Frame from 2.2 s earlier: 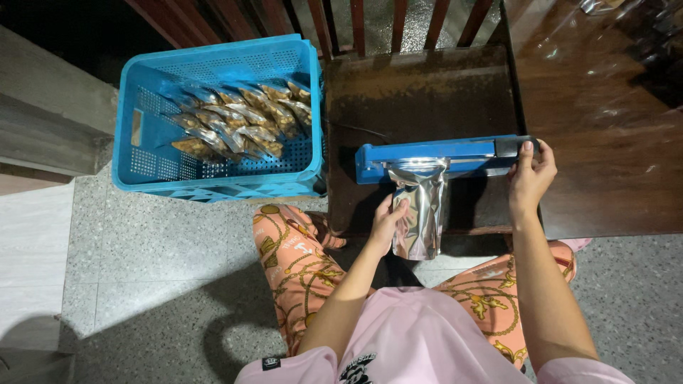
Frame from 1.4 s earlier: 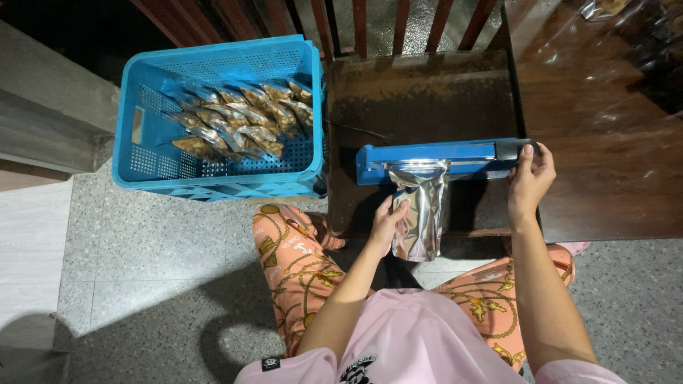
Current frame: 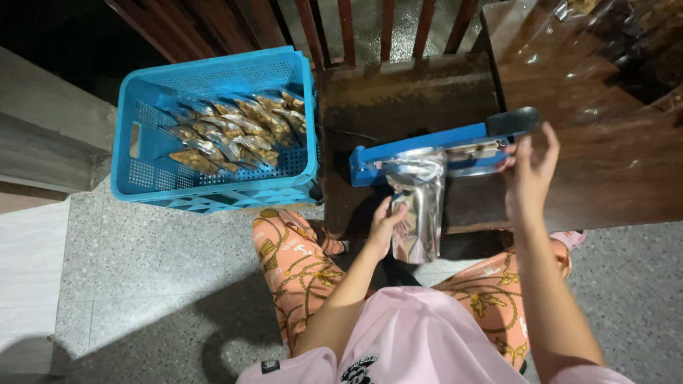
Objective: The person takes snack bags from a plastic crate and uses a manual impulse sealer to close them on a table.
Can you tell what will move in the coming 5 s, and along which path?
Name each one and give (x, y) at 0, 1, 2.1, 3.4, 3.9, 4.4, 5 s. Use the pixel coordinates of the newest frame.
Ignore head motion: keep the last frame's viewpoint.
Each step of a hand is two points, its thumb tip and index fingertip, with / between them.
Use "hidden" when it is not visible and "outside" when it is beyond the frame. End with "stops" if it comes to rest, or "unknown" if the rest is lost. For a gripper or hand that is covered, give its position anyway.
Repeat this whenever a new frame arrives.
foil-backed clear snack bag: (416, 207) (427, 210) (250, 162) (262, 141) (262, 139) hidden hidden
blue impulse sealer lever with black grip: (446, 138) (431, 162) stops
left hand: (403, 208)/(404, 200) (420, 232)/(413, 209) (232, 155)/(230, 147) (260, 140)/(257, 136) (263, 139)/(254, 140) (241, 66)/(230, 54) outside
right hand: (524, 145)/(537, 130) (421, 255)/(442, 224) (283, 172)/(292, 133) (278, 145)/(281, 150) (266, 139)/(271, 133) (284, 51)/(283, 22) outside

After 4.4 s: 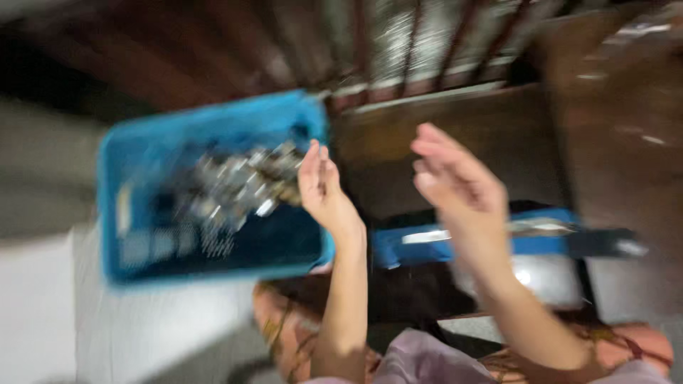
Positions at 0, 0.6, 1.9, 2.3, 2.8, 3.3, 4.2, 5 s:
foil-backed clear snack bag: outside outside outside outside (588, 313) (488, 296) (479, 280) (471, 283)
blue impulse sealer lever with black grip: (510, 244) (510, 244) (510, 244) (510, 244) (510, 244) (510, 244) (507, 217) (498, 218)
left hand: (331, 162)/(315, 146) outside outside outside (596, 353)/(574, 301) (503, 336)/(470, 287) (495, 315)/(462, 278) (488, 312)/(454, 276)
right hand: (424, 184)/(424, 149) outside outside outside (598, 350)/(663, 337) (515, 306)/(515, 289) (628, 222)/(627, 217) (605, 230)/(603, 223)

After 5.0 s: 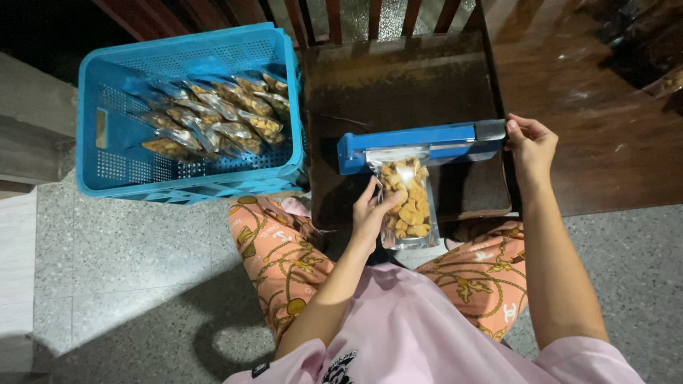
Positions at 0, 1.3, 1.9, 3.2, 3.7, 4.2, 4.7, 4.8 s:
right hand: (510, 123)/(509, 118) (509, 122)/(506, 118) (511, 123)/(508, 118) (511, 117)/(512, 111) (522, 91)/(529, 79) (510, 113)/(510, 108) stops

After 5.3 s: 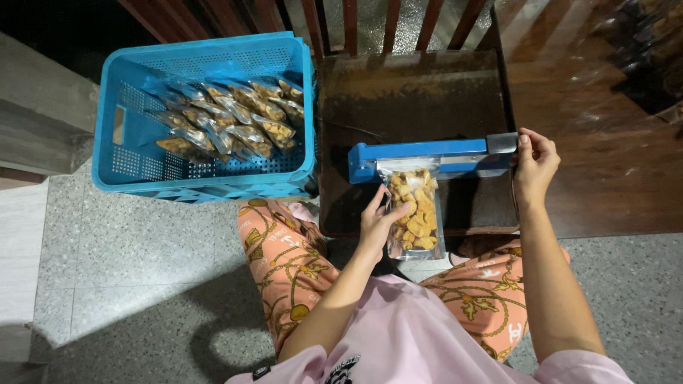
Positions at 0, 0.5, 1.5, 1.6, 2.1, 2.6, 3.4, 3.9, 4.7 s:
foil-backed clear snack bag: (412, 208) (412, 209) (412, 210) (412, 210) (411, 213) (435, 221) (429, 211) (412, 205) (408, 208)
blue impulse sealer lever with black grip: (440, 147) (439, 148) (439, 150) (439, 150) (440, 151) (454, 141) (454, 141) (454, 141) (448, 150)
left hand: (408, 208)/(384, 186) (407, 208)/(385, 185) (406, 210)/(383, 187) (406, 209)/(383, 187) (406, 212)/(384, 190) (431, 226)/(410, 195) (421, 213)/(421, 212) (406, 203)/(409, 200) (401, 203)/(403, 201)
right hand: (524, 135)/(520, 132) (522, 137)/(520, 133) (524, 137)/(519, 135) (524, 137)/(519, 134) (527, 136)/(525, 130) (446, 222)/(423, 213) (420, 232)/(444, 201) (422, 221)/(434, 197) (526, 141)/(521, 145)

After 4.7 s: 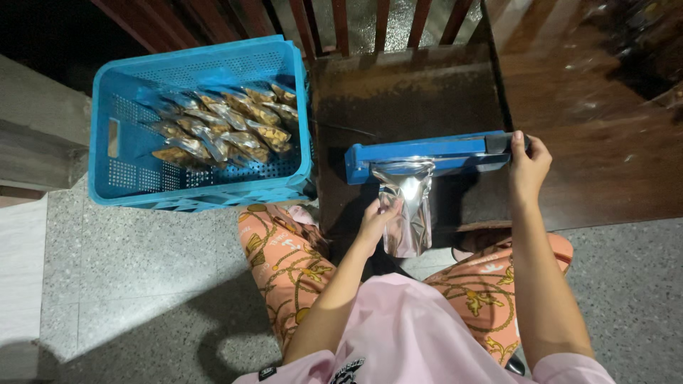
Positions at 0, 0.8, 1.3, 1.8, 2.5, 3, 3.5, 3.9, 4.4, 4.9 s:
blue impulse sealer lever with black grip: (442, 147) (442, 147) (441, 147) (441, 148) (440, 148) (440, 147) (442, 146) (446, 126) (441, 142) (438, 145)
right hand: (519, 133)/(515, 137) (517, 134)/(511, 134) (517, 135)/(510, 135) (516, 135)/(510, 136) (517, 134)/(509, 135) (517, 135)/(509, 137) (520, 126)/(514, 129) (532, 81)/(535, 88) (519, 120)/(516, 123) (514, 129)/(508, 131)

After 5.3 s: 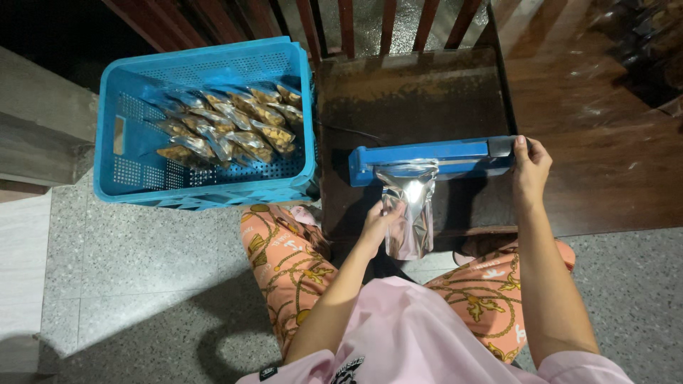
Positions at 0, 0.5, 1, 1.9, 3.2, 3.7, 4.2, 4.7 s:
foil-backed clear snack bag: (409, 209) (408, 209) (409, 210) (407, 209) (431, 224) (419, 220) (417, 215) (414, 214)
left hand: (400, 205)/(402, 204) (400, 205)/(403, 203) (400, 206)/(403, 204) (398, 206)/(401, 204) (429, 229)/(420, 208) (406, 213)/(413, 207) (401, 206)/(410, 201) (398, 204)/(407, 202)
right hand: (520, 137)/(513, 140) (521, 137)/(513, 140) (521, 137)/(513, 143) (517, 137)/(510, 142) (435, 233)/(449, 202) (511, 177)/(524, 166) (551, 123)/(550, 128) (529, 135)/(534, 140)

